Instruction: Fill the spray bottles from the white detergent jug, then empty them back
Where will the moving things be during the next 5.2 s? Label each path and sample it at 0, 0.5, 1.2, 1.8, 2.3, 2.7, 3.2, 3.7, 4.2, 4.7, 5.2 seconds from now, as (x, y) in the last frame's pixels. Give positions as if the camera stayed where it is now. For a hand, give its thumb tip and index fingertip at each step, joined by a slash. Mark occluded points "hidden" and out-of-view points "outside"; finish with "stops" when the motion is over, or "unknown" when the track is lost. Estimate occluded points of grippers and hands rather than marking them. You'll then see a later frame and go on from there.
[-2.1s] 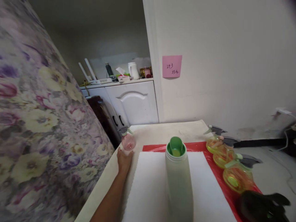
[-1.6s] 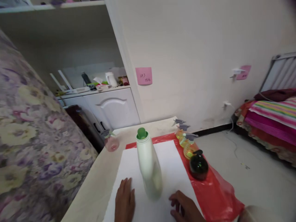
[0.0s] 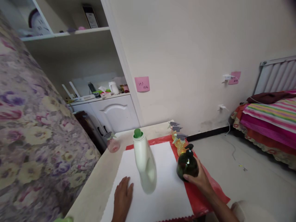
dark green bottle: (187, 168) (168, 212) (167, 221) outside outside outside outside stops
black pump head with tube: (190, 149) (159, 188) (156, 199) (156, 200) (154, 199) (153, 199) (153, 199) (153, 202) (142, 200) (145, 207) (141, 202)
left hand: (130, 184)/(130, 178) (155, 201)/(157, 187) (160, 210)/(161, 195) (160, 215)/(163, 197) (160, 215)/(162, 199) (159, 213)/(162, 198) (160, 213)/(160, 196) (161, 213)/(161, 195) (152, 203)/(146, 190) (157, 207)/(148, 194) (150, 202)/(143, 191)
right hand: (185, 174)/(190, 156) outside/(159, 190) outside/(153, 196) outside/(156, 197) outside/(154, 200) outside/(153, 200) outside/(157, 196) outside/(158, 195) outside/(160, 205) outside/(159, 206) outside/(160, 203)

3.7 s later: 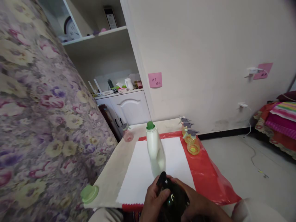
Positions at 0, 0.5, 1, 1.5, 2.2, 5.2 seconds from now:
dark green bottle: (174, 201) (175, 201) (175, 202) (175, 201) (174, 198) (177, 166)
black pump head with tube: (162, 181) (154, 176) (156, 181) (152, 177) (129, 174) (140, 154)
left hand: (169, 191)/(170, 178) (162, 181)/(157, 171) (166, 184)/(159, 174) (160, 180)/(154, 172) (139, 174)/(133, 169) (134, 160)/(138, 152)
right hand: outside/(167, 179) outside/(167, 187) outside/(167, 187) outside/(168, 185) outside/(168, 182) (177, 177)/(175, 152)

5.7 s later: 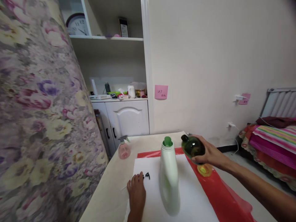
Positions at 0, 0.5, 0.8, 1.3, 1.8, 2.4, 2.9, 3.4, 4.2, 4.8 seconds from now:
dark green bottle: (194, 164) (184, 141) (183, 139) (182, 139) (182, 137) (181, 136) (181, 136) stops

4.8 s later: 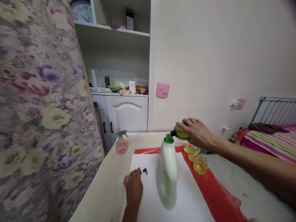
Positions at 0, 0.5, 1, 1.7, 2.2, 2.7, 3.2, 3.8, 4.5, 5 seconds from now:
dark green bottle: (182, 131) (182, 131) (182, 130) (180, 129) (180, 128) (175, 129) (173, 129) (173, 131) (174, 132) (178, 132)
right hand: (188, 136)/(177, 124) (188, 135)/(176, 124) (189, 132)/(176, 124) (190, 131)/(174, 125) (189, 131)/(172, 125) (182, 133)/(170, 129) (184, 136)/(167, 132) (181, 137)/(166, 136) (184, 138)/(168, 135) (187, 134)/(171, 130)

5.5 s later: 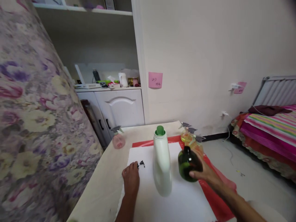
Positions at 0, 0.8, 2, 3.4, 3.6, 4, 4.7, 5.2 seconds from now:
dark green bottle: (190, 165) (187, 195) (185, 209) (202, 221) (203, 221) (205, 221) outside outside
black pump head with tube: (141, 163) (118, 164) (171, 194) (176, 189) (177, 189) (177, 188) (182, 188) (179, 186)
left hand: (136, 168)/(138, 163) (122, 165)/(118, 161) (181, 198)/(171, 188) (183, 197)/(176, 186) (185, 197)/(177, 183) (183, 193)/(178, 185) (189, 197)/(181, 184) (186, 196)/(178, 185)
right hand: (191, 171)/(188, 149) (192, 212)/(182, 175) outside/(180, 185) (209, 209)/(188, 198) unknown

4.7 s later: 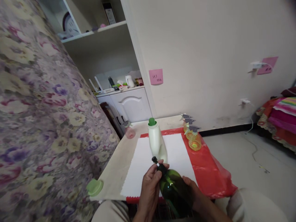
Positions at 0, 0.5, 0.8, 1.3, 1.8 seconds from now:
dark green bottle: (172, 190) (173, 192) (168, 187) (166, 189) (168, 193)

